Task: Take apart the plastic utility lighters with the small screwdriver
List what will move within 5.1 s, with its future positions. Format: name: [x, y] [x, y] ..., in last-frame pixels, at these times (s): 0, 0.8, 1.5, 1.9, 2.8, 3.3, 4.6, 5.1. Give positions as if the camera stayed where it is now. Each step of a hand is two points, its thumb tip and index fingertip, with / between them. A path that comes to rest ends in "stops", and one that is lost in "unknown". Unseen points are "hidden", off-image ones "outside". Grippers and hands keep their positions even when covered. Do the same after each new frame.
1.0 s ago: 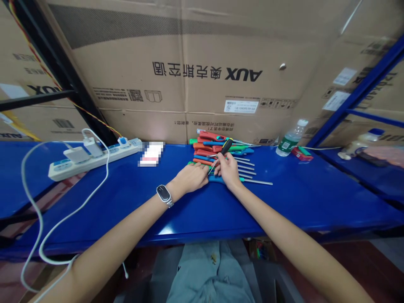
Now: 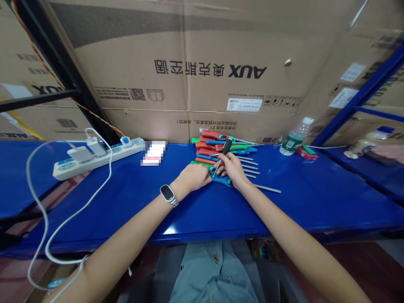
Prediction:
black and yellow screwdriver: [225, 151] [223, 152] [222, 152] [225, 152] [225, 149] [235, 145] [213, 182] [211, 179]
blue utility lighter: [221, 180] [221, 182] [220, 182] [219, 182] [218, 180] [224, 180] [210, 157] [212, 161]
metal lighter nozzle with inner mechanism: [267, 189] [265, 187] [265, 187] [264, 187] [264, 183] [265, 182] [238, 144] [232, 112]
small teal plastic collar: hidden hidden hidden hidden hidden hidden [223, 150] [221, 135]
left hand: [208, 174]/[203, 177] [208, 174]/[203, 177] [208, 176]/[203, 179] [206, 174]/[201, 180] [202, 168]/[199, 175] [224, 188]/[221, 177] [203, 161]/[200, 155] [210, 161]/[208, 164]
right hand: [219, 154]/[220, 158] [216, 154]/[218, 158] [214, 155]/[217, 158] [215, 153]/[219, 158] [216, 154]/[219, 158] [227, 145]/[230, 153] [215, 175]/[219, 173] [211, 143]/[212, 148]

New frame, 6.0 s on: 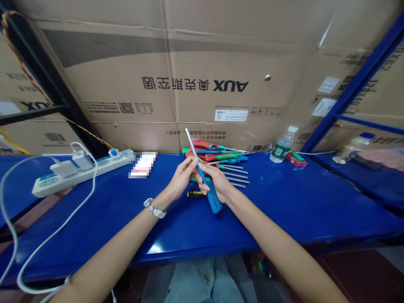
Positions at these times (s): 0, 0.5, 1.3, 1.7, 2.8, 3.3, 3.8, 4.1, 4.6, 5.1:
blue utility lighter: [211, 193] [209, 201] [217, 203] [221, 204] [210, 213] [206, 215] [220, 197] [217, 198] [201, 195] [191, 183]
metal lighter nozzle with inner mechanism: [191, 143] [182, 152] [184, 153] [185, 166] [181, 169] [175, 169] [205, 149] [204, 148] [207, 147] [211, 138]
small teal plastic collar: [196, 161] [184, 156] [193, 167] [178, 154] [176, 159] hidden hidden hidden hidden hidden
left hand: [201, 160]/[201, 165] [185, 151]/[191, 159] [195, 159]/[198, 165] [177, 145]/[182, 153] [176, 149]/[182, 154] [168, 139]/[172, 152] [191, 178]/[194, 175] [192, 186]/[199, 180] [195, 176]/[195, 175] [196, 167]/[199, 175]
right hand: [196, 162]/[196, 170] [188, 172]/[187, 180] [192, 169]/[194, 180] [192, 177]/[188, 185] [183, 178]/[185, 190] [179, 180]/[182, 192] [206, 161]/[205, 169] [205, 161]/[203, 169] [200, 158]/[200, 166] [200, 153]/[195, 159]

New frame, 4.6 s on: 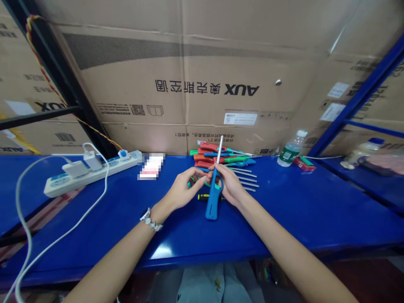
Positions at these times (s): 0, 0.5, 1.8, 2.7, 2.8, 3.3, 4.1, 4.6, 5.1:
blue utility lighter: [213, 198] [204, 185] [203, 177] [204, 171] [203, 172] [203, 170] [201, 169] [201, 172] [198, 174]
metal lighter nozzle with inner mechanism: [220, 150] [225, 141] [226, 148] [223, 149] [222, 150] [226, 153] [225, 153] [226, 156] [232, 156]
left hand: [207, 178]/[206, 178] [209, 170]/[211, 178] [209, 178]/[208, 170] [204, 171]/[207, 167] [203, 172]/[207, 167] [202, 173]/[205, 165] [201, 171]/[206, 165] [198, 158]/[202, 162] [201, 177]/[196, 167]
right hand: [212, 161]/[211, 168] [214, 155]/[207, 162] [210, 164]/[211, 170] [204, 165]/[208, 165] [203, 166]/[208, 165] [211, 158]/[210, 165] [203, 168]/[206, 167] [209, 168]/[212, 164] [215, 168]/[217, 165]

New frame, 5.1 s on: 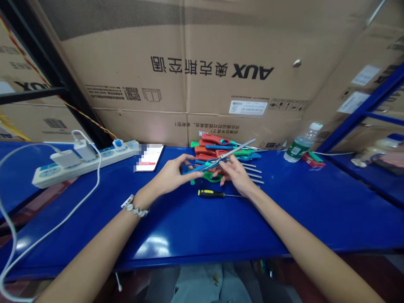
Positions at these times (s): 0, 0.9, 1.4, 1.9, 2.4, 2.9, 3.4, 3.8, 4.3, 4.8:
blue utility lighter: [199, 168] [199, 169] [198, 168] [197, 169] [197, 169] [195, 168] [193, 166] [193, 165] [188, 158] [176, 149]
metal lighter nozzle with inner mechanism: [237, 149] [245, 154] [249, 154] [250, 157] [251, 160] [244, 154] [245, 160] [247, 155] [254, 145] [229, 136]
left hand: [203, 172]/[197, 160] [200, 176]/[197, 167] [200, 175]/[197, 166] [199, 172]/[197, 165] [198, 173]/[197, 165] [192, 170]/[195, 161] [194, 169]/[195, 160] [193, 169]/[194, 160] [189, 162]/[186, 155] [182, 151]/[178, 148]
right hand: [218, 162]/[220, 159] [222, 158]/[223, 158] [226, 156]/[223, 155] unknown

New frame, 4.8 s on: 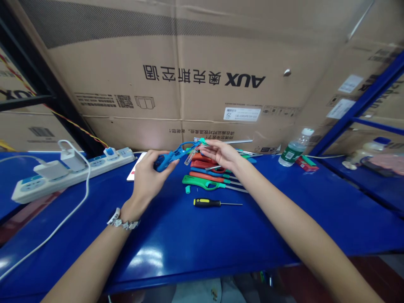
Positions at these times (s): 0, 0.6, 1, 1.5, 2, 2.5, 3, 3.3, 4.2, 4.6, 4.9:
black and yellow screwdriver: [210, 203] [210, 203] [210, 203] [210, 203] [210, 203] [210, 203] [210, 203] [210, 203] [210, 203] [207, 201] [210, 188]
blue utility lighter: [170, 157] [180, 163] [185, 168] [209, 180] [245, 177] [267, 162] [277, 164] [276, 165] [267, 165] stops
metal lighter nozzle with inner mechanism: [223, 143] [228, 153] [227, 163] hidden hidden hidden hidden hidden [238, 173] stops
left hand: [177, 159]/[172, 156] [183, 165]/[179, 160] [189, 170]/[186, 163] [207, 186]/[207, 174] [242, 183]/[230, 177] [268, 158]/[254, 168] [275, 153]/[270, 163] [260, 162]/[253, 170] [237, 165]/[235, 167] [196, 177]/[196, 179] [191, 181]/[191, 179]
right hand: [206, 142]/[205, 142] [215, 151]/[216, 154] [216, 157]/[218, 160] [226, 169]/[230, 170] [255, 176]/[259, 179] [267, 174]/[263, 169] [272, 171]/[273, 173] [273, 163]/[276, 170] [261, 170]/[260, 165] [213, 207]/[213, 198] [208, 196]/[209, 192]

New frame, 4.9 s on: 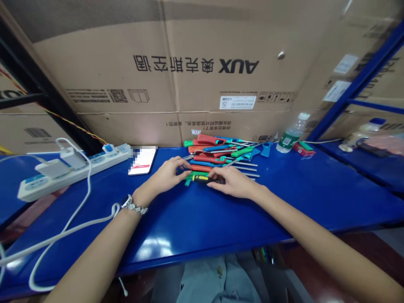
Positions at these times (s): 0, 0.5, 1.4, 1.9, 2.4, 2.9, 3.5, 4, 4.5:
black and yellow screwdriver: [210, 178] [208, 158] [211, 148] [199, 148] [198, 150] [194, 151] [197, 150] [201, 149] [192, 152]
green utility lighter: [199, 175] [204, 176] [208, 176] [208, 177] [210, 176] stops
left hand: [190, 171]/[191, 170] [183, 181]/[191, 174] [199, 182]/[196, 174] stops
right hand: [208, 184]/[209, 181] [206, 165]/[209, 162] [201, 151]/[203, 154] [186, 155]/[193, 153] [185, 160]/[195, 155] [186, 164]/[190, 162] [182, 160]/[191, 158] [189, 162]/[192, 157] [187, 165]/[196, 161]

